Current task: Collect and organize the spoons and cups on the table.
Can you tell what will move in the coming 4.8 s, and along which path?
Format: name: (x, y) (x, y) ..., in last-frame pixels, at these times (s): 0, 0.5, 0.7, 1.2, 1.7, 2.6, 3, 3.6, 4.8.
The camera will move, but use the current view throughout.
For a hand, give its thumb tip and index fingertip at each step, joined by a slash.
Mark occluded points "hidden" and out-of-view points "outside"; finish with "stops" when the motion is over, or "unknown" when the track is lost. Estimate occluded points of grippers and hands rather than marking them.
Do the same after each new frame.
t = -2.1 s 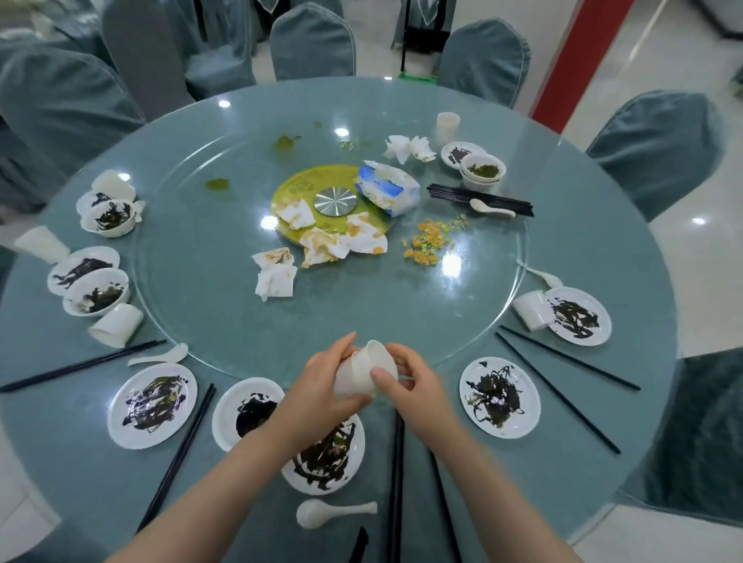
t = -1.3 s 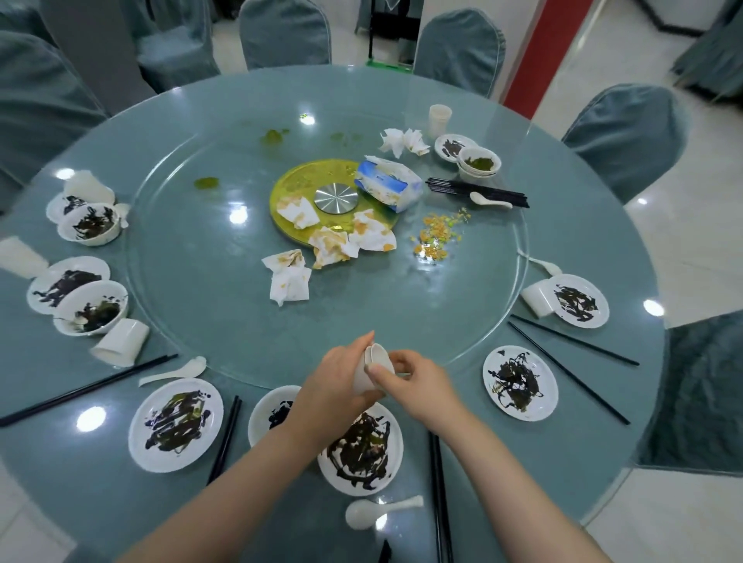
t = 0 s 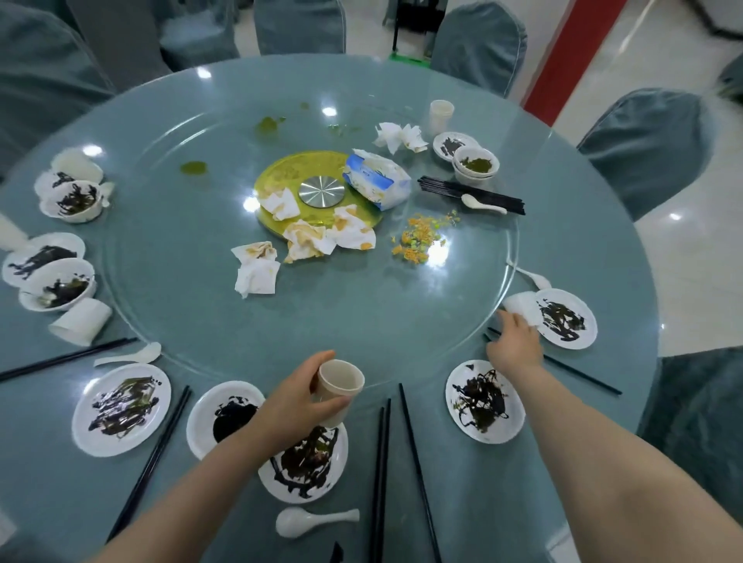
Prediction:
white cup: (332, 398) (337, 406) (337, 407) (337, 391) (335, 386) (331, 392) (344, 393) (402, 408) (423, 418)
white cup: (339, 382) (347, 389) (348, 390) (352, 384) (346, 380) (343, 389) (352, 391) (409, 405) hidden
white cup: (522, 308) (524, 300) (519, 304) (481, 315) (374, 358) (359, 384) (361, 387) (416, 398) (429, 410)
left hand: (348, 398)/(335, 351) (357, 405)/(344, 357) (357, 409)/(343, 359) (363, 404)/(345, 349) (359, 401)/(336, 345) (352, 412)/(348, 371) (363, 411)/(357, 368) (337, 410)/(333, 365) (296, 409)/(298, 411)
right hand: (494, 346)/(499, 316) (511, 325)/(520, 289) (517, 320)/(524, 293) (476, 320)/(507, 296) (376, 372)/(383, 338) (350, 397)/(355, 366) (351, 394)/(359, 375) (404, 407)/(419, 373) (440, 389)/(441, 385)

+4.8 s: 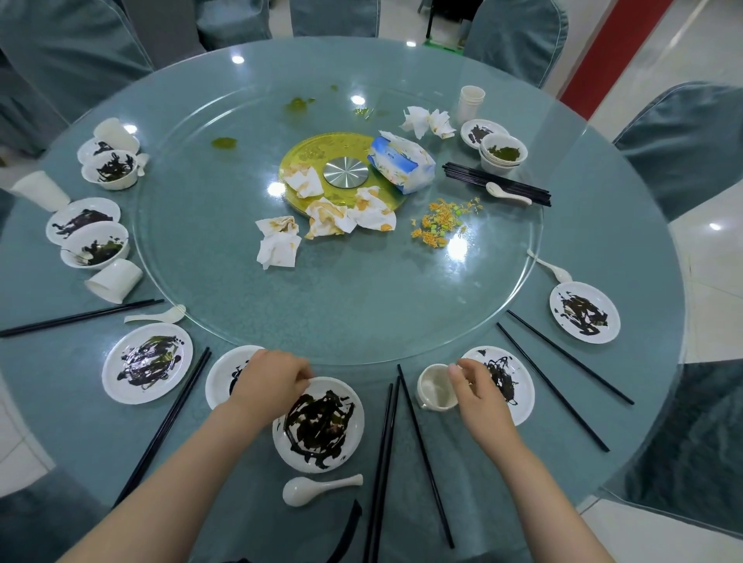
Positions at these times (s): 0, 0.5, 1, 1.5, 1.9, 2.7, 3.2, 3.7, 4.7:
dirty white plate: (318, 425) (343, 394) (369, 367) (395, 348) (437, 344) (444, 339) (423, 357) (369, 381) hidden
dirty white plate: (503, 382) (503, 382) (497, 382) (471, 329) (448, 338) (455, 333) (432, 353) (371, 377) hidden
dirty white plate: (585, 312) (585, 312) (585, 312) (585, 312) (585, 312) (590, 309) (528, 297) (391, 367) (336, 433)
left hand: (308, 376)/(310, 378) (306, 369)/(308, 369) (325, 359)/(328, 359) (354, 344)/(358, 342) (390, 334)/(394, 332) (394, 337)/(397, 335) (374, 347)/(377, 346) (326, 368)/(332, 368) (290, 431)/(298, 424)
right hand: (450, 367)/(452, 365) (520, 408)/(531, 412) (524, 411)/(520, 413) (499, 355)/(493, 357) (508, 344)/(497, 351) (578, 345)/(582, 338) (535, 341)/(537, 343) (432, 379)/(437, 386) (381, 448)/(378, 434)

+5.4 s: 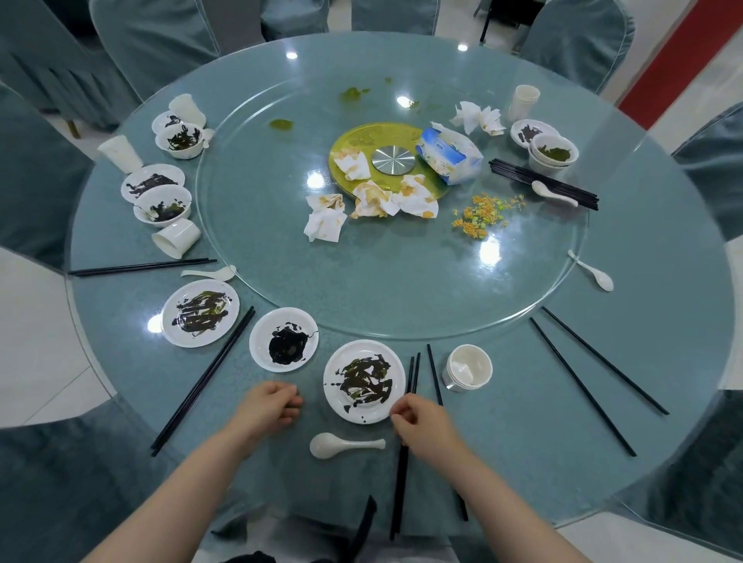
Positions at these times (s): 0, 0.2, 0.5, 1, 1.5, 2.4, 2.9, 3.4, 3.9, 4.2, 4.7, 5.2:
dirty white plate: (200, 312) (200, 312) (200, 312) (200, 312) (198, 305) (352, 373) (365, 385) stops
white soup spoon: (342, 445) (342, 445) (342, 445) (342, 445) (342, 445) (342, 445) (342, 445) (370, 439) (411, 333) (445, 317) stops
white soup spoon: (594, 273) (594, 273) (594, 273) (594, 273) (594, 273) (594, 273) (594, 273) (594, 273) (594, 273) (594, 273) (589, 267) (587, 299)
left hand: (295, 387)/(299, 395) (296, 392)/(300, 397) (243, 370)/(250, 376) (179, 338)/(175, 351) (173, 337)/(178, 342) (316, 396)/(321, 406) (343, 420)/(338, 419) (366, 441)/(359, 434) (415, 330)/(418, 327) (448, 311)/(453, 308) stops
right hand: (396, 418)/(392, 418) (379, 434)/(376, 430) (380, 417)/(381, 422) (399, 405)/(405, 388) (399, 407)/(404, 395) (415, 420)/(414, 409) (413, 424)/(411, 415) (420, 410)/(416, 401) (510, 341)/(504, 330) (569, 315)/(564, 313) (590, 293)/(599, 275) (590, 313)/(593, 310)

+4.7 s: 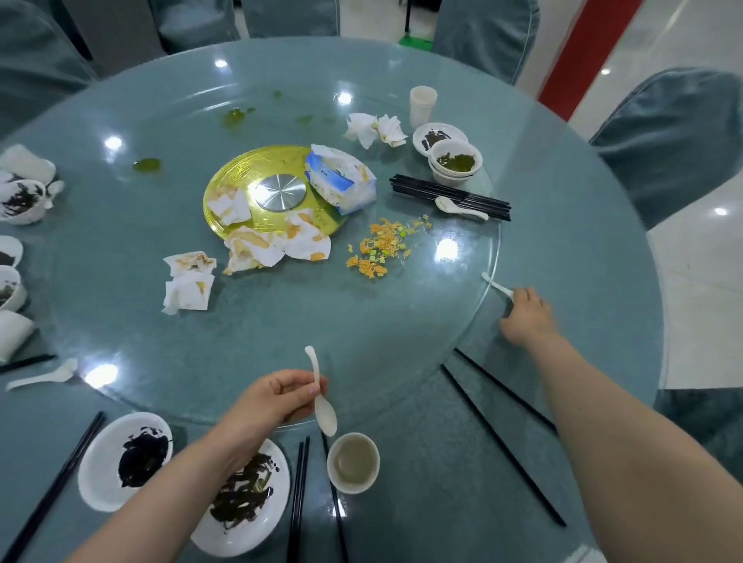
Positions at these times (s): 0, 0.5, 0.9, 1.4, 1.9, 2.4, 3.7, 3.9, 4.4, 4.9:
white soup spoon: (320, 395) (319, 399) (293, 422) (224, 443) (180, 440) (186, 435) (196, 498) (198, 509) (212, 520) (223, 534)
white soup spoon: (504, 290) (502, 332) (414, 376) (222, 461) (170, 453) (178, 442) (188, 499) (192, 510) (209, 520) (220, 534)
white soup spoon: (49, 376) (49, 376) (49, 376) (49, 376) (49, 376) (41, 378) (126, 455) (184, 480) (208, 523) (220, 536)
left hand: (317, 388)/(326, 383) (315, 392)/(324, 387) (283, 418)/(291, 413) (205, 457)/(222, 439) (164, 446)/(181, 430) (33, 401)/(33, 386) (110, 476)/(110, 470) (165, 502)/(166, 496) (184, 513)/(205, 522) (182, 560)/(190, 555)
right hand: (507, 321)/(516, 297) (507, 348)/(511, 343) (424, 393)/(413, 387) (236, 469)/(243, 462) (177, 464)/(185, 461) (192, 452)/(191, 448) (226, 494)/(209, 478) (227, 506)/(213, 491) (243, 510)/(246, 483) (247, 522)/(245, 512)

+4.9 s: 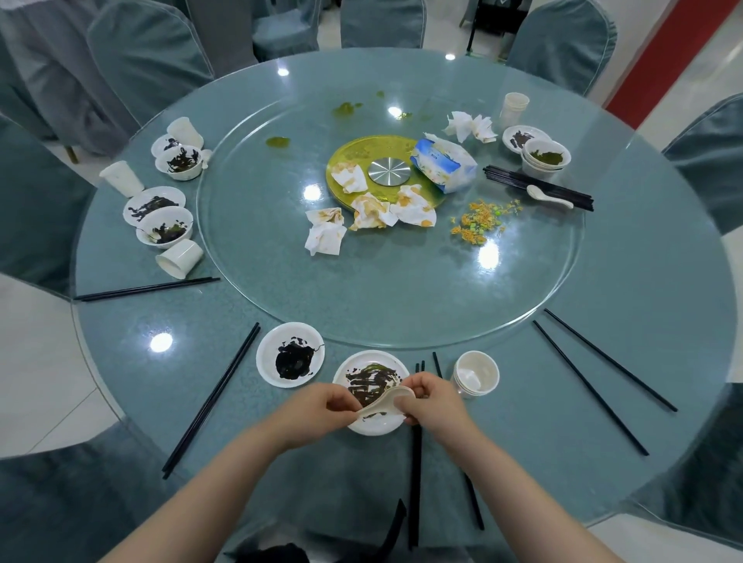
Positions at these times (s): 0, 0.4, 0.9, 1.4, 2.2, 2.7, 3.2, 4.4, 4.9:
white soup spoon: (383, 405) (346, 415) (322, 399) (330, 391) (332, 410) (332, 410) (332, 410) hidden hidden
white soup spoon: (385, 402) (347, 413) (323, 397) (331, 389) (333, 408) (333, 408) (333, 408) hidden hidden
white soup spoon: (382, 406) (346, 418) (323, 402) (330, 393) (332, 411) (332, 411) (332, 411) hidden hidden
pair of black chopsticks: (211, 399) (211, 399) (211, 399) (211, 399) (211, 399) (216, 388) (224, 378) (351, 385) (350, 392)
pair of black chopsticks: (416, 459) (416, 459) (416, 459) (416, 459) (416, 459) (416, 459) (416, 459) (442, 458) (442, 457)
single black chopstick: (459, 441) (459, 441) (459, 441) (459, 441) (459, 441) (459, 441) (459, 441) (444, 463) (444, 464)
left hand: (356, 417)/(362, 415) (317, 436)/(322, 434) (301, 423)/(307, 422) (303, 413)/(310, 408) (268, 409)/(269, 412) (214, 392)/(211, 395) (225, 378)/(223, 380) (353, 383)/(368, 377) (353, 390)/(369, 383)
right hand: (398, 402)/(399, 393) (372, 416)/(379, 405) (375, 418)/(375, 410) (386, 418)/(383, 410) (386, 417)/(383, 410) (385, 417)/(382, 409) (413, 417)/(411, 417) (434, 440)/(441, 430) (435, 436)/(440, 429)

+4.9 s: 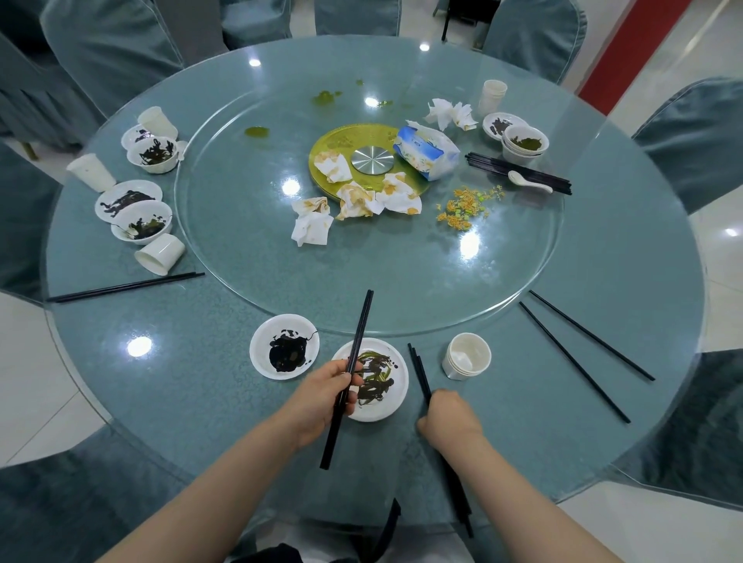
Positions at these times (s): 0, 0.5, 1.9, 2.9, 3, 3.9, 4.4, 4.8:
pair of black chopsticks: (347, 378) (348, 384) (405, 360) (424, 331) (422, 333) (418, 317) (409, 323) (389, 343)
pair of black chopsticks: (439, 438) (442, 441) (396, 361) (414, 334) (412, 336) (412, 324) (405, 329) (386, 348)
single black chopstick: (442, 442) (445, 445) (414, 354) (428, 331) (425, 332) (422, 316) (408, 328) (390, 345)
pair of black chopsticks: (583, 348) (583, 348) (583, 348) (567, 337) (565, 339) (441, 321) (415, 343) (388, 359)
left hand: (349, 377)/(365, 369) (351, 384)/(365, 376) (404, 360)/(414, 358) (420, 344)/(429, 330) (417, 345)/(426, 332) (410, 310)/(427, 305) (404, 316)/(417, 313) (387, 321)/(397, 318)
right hand: (431, 417)/(436, 410) (429, 420)/(437, 415) (442, 333)/(442, 340) (571, 351)/(575, 344) (567, 354)/(572, 349) (425, 312)/(433, 315) (418, 309)/(418, 321) (458, 305)/(458, 301)

